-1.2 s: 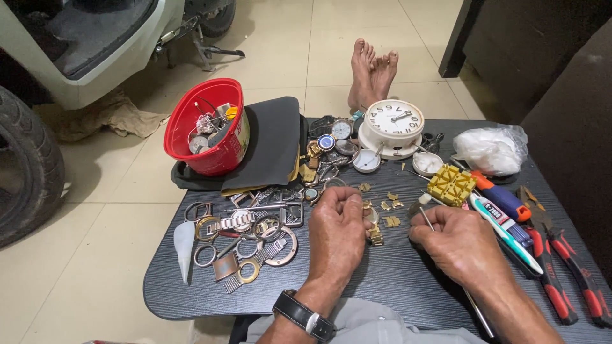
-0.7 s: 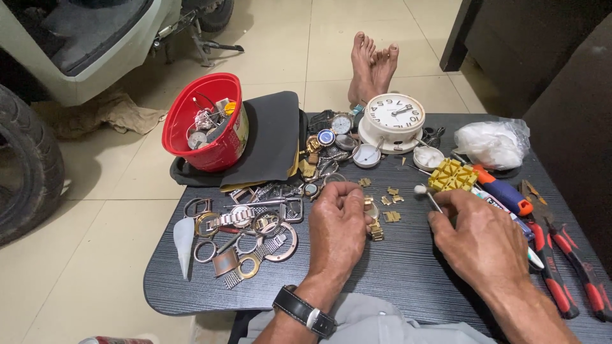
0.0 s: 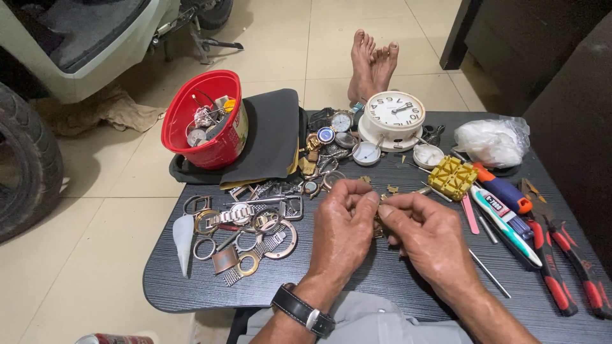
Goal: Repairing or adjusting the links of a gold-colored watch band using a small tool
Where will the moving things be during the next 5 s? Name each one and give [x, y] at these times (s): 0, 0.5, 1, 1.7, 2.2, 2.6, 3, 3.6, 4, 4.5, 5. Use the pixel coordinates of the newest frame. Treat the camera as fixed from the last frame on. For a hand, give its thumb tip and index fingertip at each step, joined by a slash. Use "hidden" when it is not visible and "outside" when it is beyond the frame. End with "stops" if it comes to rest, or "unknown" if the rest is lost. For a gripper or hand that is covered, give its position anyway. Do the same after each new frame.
gold-colored wristwatch with link band: [378, 220] [368, 206] [366, 204] [375, 210] [385, 215] [388, 223] [387, 225] [378, 221] stops
left hand: [375, 200]/[373, 193] [377, 207]/[352, 203] [366, 211]/[359, 207] [384, 212]/[389, 209] [386, 217]/[392, 215] [389, 215]/[392, 217] [387, 212]/[393, 213] [379, 205]/[382, 203] [376, 203]/[377, 198] [376, 203]/[379, 200] [380, 205]/[386, 210]
right hand: [383, 214]/[380, 211] [406, 203]/[405, 197] [415, 198]/[410, 190] [408, 207]/[406, 191] [401, 213]/[396, 202] [400, 214]/[395, 204] [401, 213]/[393, 205] [425, 207]/[420, 202] [410, 230]/[409, 230] [408, 225]/[407, 235] [399, 214]/[391, 201]

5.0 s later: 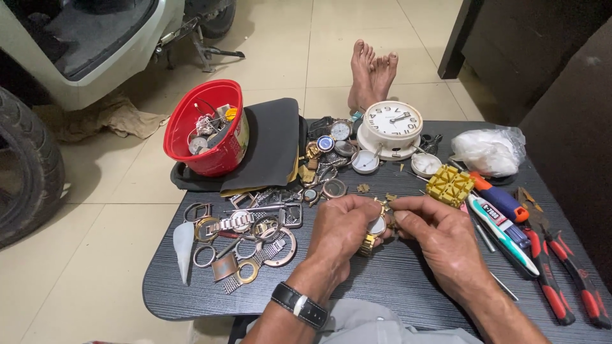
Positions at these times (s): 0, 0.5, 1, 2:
right hand: [399, 219]/[390, 206] [397, 215]/[407, 200] stops

